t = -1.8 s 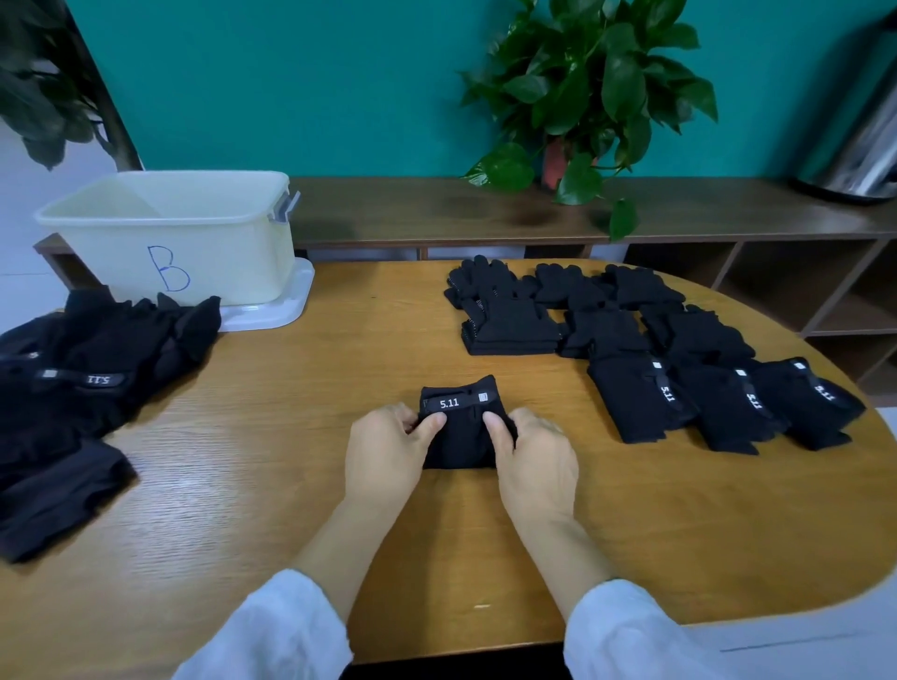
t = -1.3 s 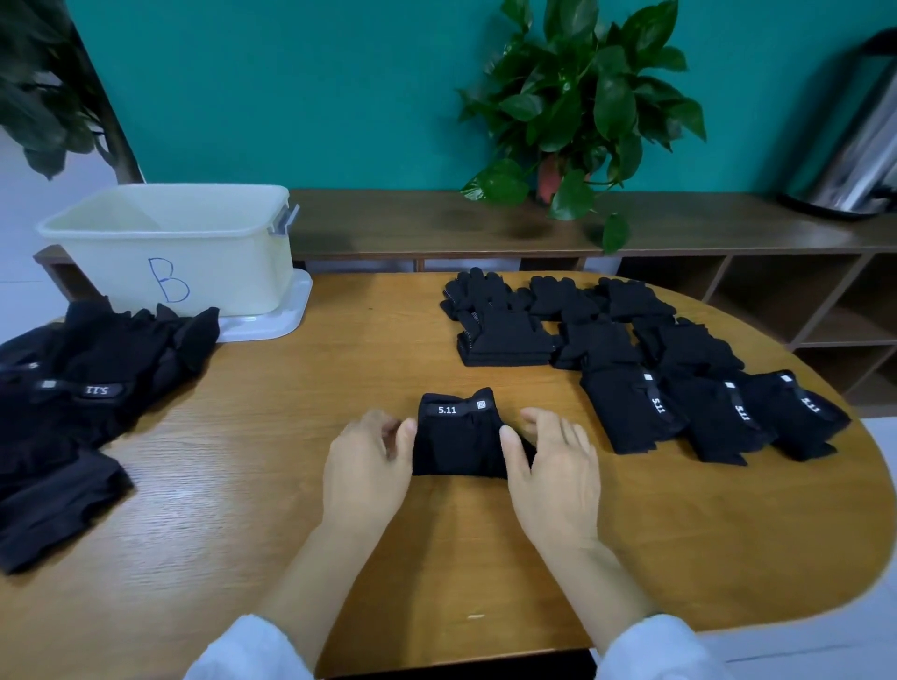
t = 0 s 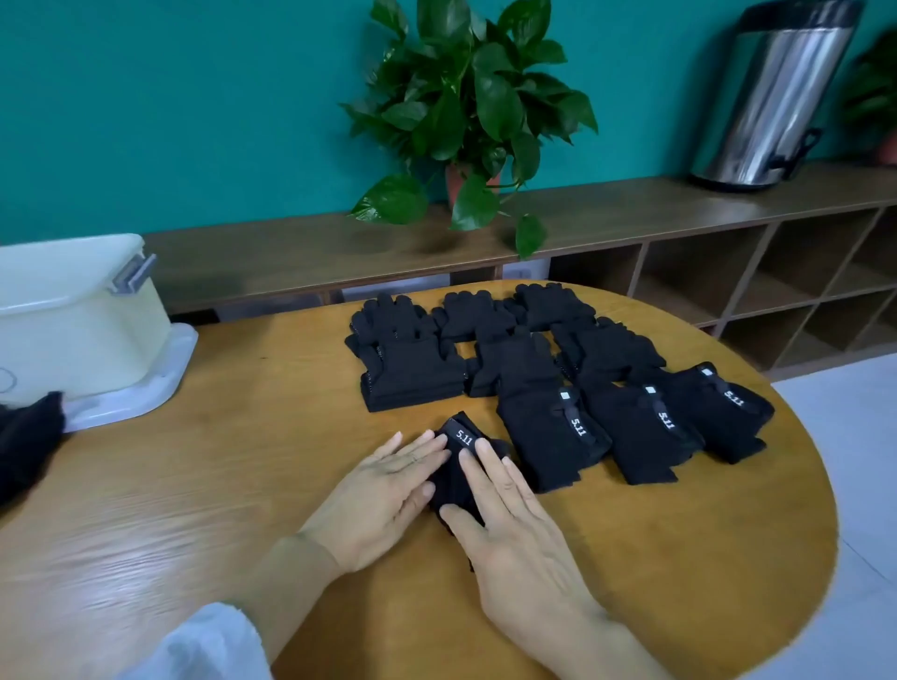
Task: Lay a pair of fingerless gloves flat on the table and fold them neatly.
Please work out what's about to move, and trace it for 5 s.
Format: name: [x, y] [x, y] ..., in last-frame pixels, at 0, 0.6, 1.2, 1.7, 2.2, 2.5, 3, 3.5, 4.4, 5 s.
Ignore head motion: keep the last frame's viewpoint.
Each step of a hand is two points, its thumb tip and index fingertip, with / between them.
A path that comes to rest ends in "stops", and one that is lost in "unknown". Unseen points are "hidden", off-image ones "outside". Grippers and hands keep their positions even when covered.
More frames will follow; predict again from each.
folded pair of black fingerless gloves: [461, 463] [465, 446] [469, 444] [477, 428] stops
black fingerless glove: outside outside outside outside outside outside outside [58, 609] [107, 591] [22, 511]
left hand: [436, 481]/[450, 442] [456, 452]/[464, 408] [469, 459]/[466, 403] [227, 578]/[241, 478] outside outside outside outside/[23, 593] [5, 573]/outside outside
right hand: [488, 544]/[456, 512] [456, 484]/[473, 447] [475, 482]/[493, 451] [320, 547]/[346, 432] outside outside outside [67, 612]/[55, 594] [47, 531]/[61, 521] [18, 429]/[13, 441]

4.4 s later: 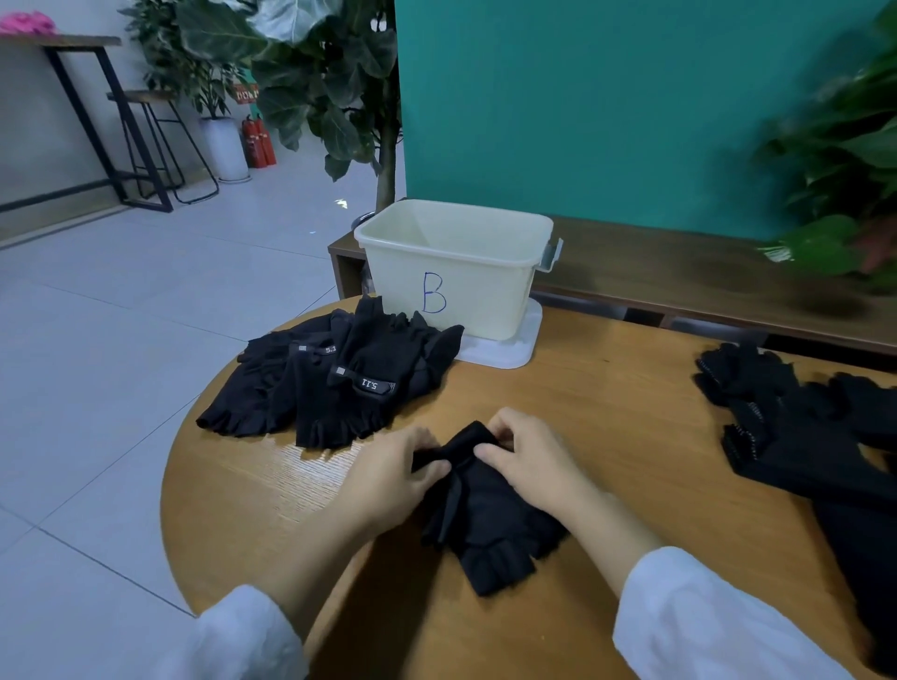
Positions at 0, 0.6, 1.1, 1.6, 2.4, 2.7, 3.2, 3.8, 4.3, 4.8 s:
black fingerless glove: [486, 508] [538, 448] [637, 444] [633, 452] [690, 496] [674, 587] [665, 606] [663, 587] stops
left hand: [449, 459]/[442, 454] [508, 370]/[493, 347] [642, 410]/[632, 350] [614, 380]/[624, 368] [632, 483]/[639, 482] [594, 632]/[644, 631] [663, 611]/[618, 498] [637, 538]/[595, 474] [508, 477]/[478, 419] [364, 420]/[363, 392]
right hand: [476, 443]/[483, 440] [569, 381]/[575, 393] [625, 369]/[609, 365] [695, 398]/[722, 349] [693, 517]/[739, 526] [691, 658]/[696, 650] [669, 604]/[657, 511] [661, 554]/[663, 511] [630, 489]/[630, 448] [461, 417]/[468, 413]

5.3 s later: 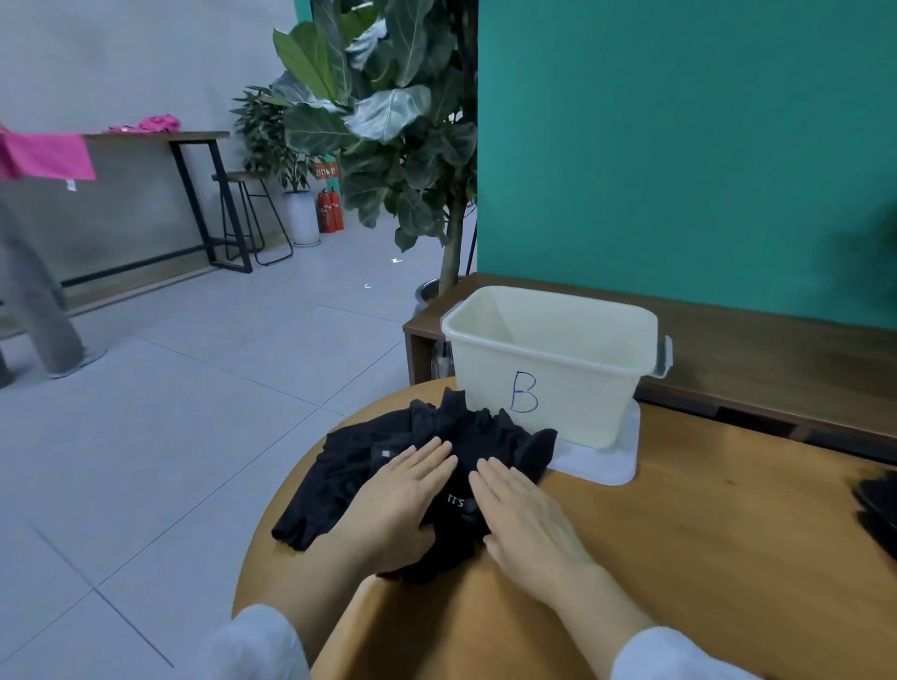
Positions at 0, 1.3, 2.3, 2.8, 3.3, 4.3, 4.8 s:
black fingerless glove: hidden [493, 527] outside outside outside [840, 552] [838, 611]
black fingerless glove: [448, 516] [442, 636] stops
left hand: [431, 507]/[461, 441] [458, 498]/[486, 473] [826, 583]/[783, 587] outside outside [788, 548]/[831, 547] [784, 599]/[802, 558]
right hand: [484, 528]/[472, 459] [545, 508]/[524, 500] outside outside outside [892, 588]/[878, 574] outside/[869, 558]

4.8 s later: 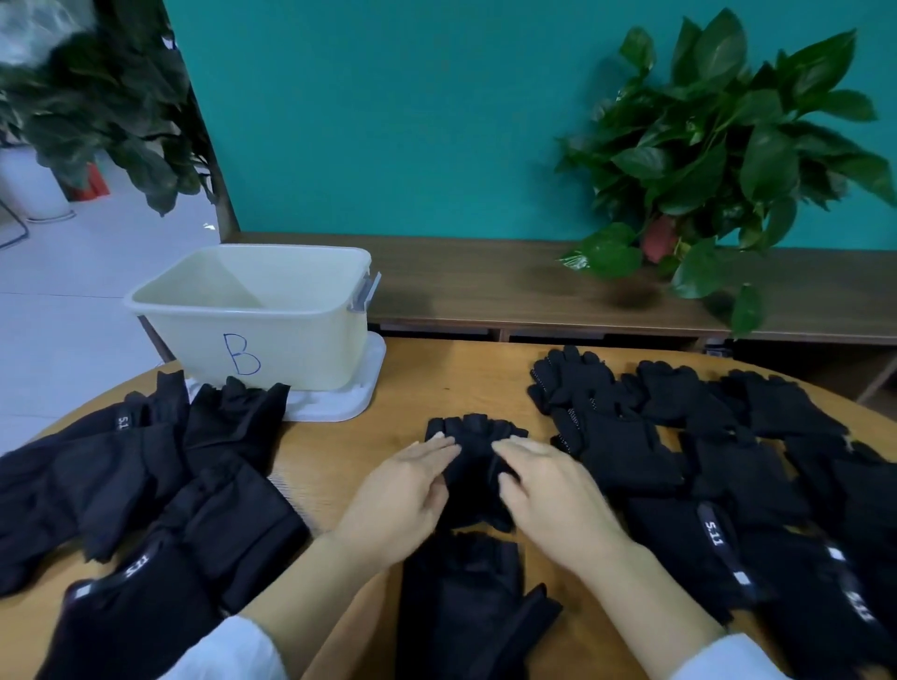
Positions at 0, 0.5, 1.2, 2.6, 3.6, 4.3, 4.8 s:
black fingerless glove: [474, 467] [469, 464] [463, 503] stops
black fingerless glove: [238, 526] [238, 526] [238, 526] [237, 532] [280, 552] [290, 533] [389, 492]
left hand: [440, 471]/[460, 435] [459, 506]/[448, 462] [334, 549]/[324, 479] [188, 609]/[227, 527] [276, 610]/[287, 578] [226, 481]/[246, 490] [374, 511]/[364, 475]

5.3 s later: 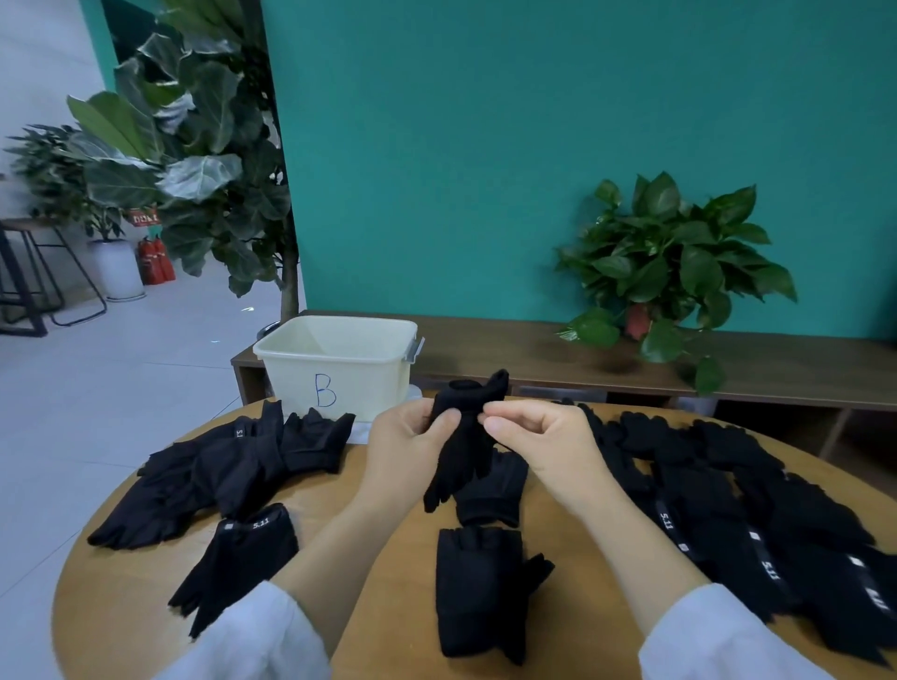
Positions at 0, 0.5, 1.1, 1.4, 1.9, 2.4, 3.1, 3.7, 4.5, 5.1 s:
black fingerless glove: [484, 589] [484, 589] [484, 589] [484, 589] [484, 589] [484, 589] [484, 589] [484, 589] [484, 589] [481, 629]
black fingerless glove: [462, 437] [490, 466] [492, 454] [491, 467] [482, 551] [482, 568] [481, 571] [481, 588] [479, 576] [480, 580]
left hand: [454, 410]/[468, 410] [477, 435]/[485, 439] [475, 434]/[474, 436] [473, 451]/[461, 454] [446, 578]/[462, 560] [429, 583]/[459, 573] [440, 590]/[457, 597] [478, 563]/[487, 519] [443, 579]/[438, 515] [460, 625]/[470, 589]
right hand: [489, 422]/[484, 403] [520, 444]/[516, 435] [512, 439]/[520, 438] [513, 452]/[522, 457] [512, 574]/[495, 551] [541, 616]/[506, 567] [522, 601]/[500, 588] [480, 550]/[482, 516] [520, 577]/[509, 541] [506, 661]/[488, 575]

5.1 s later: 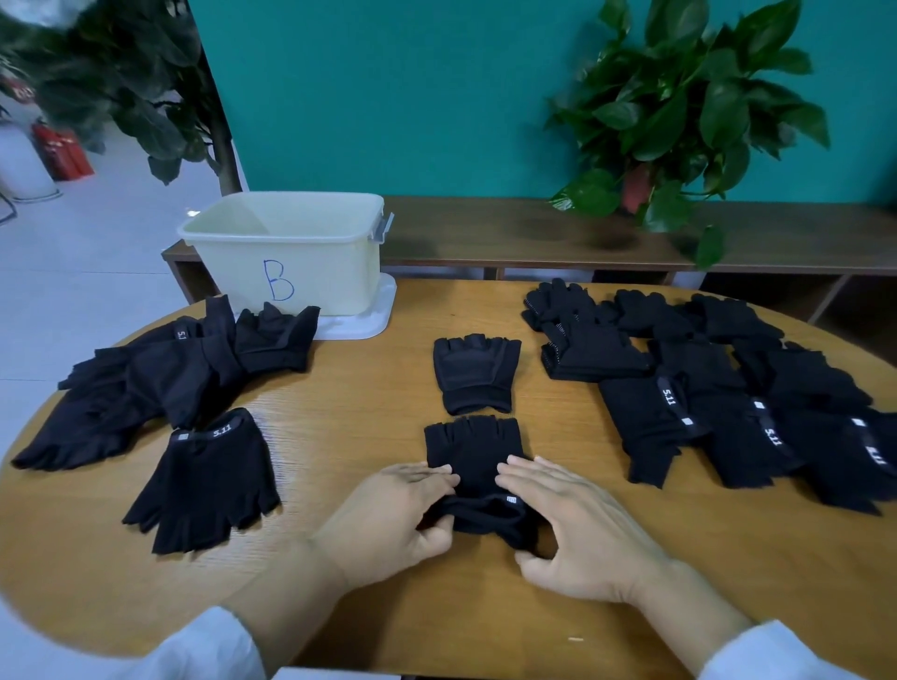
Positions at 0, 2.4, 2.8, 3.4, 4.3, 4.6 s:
black fingerless glove: [481, 519] hidden outside outside outside outside
black fingerless glove: [475, 470] hidden outside outside outside outside

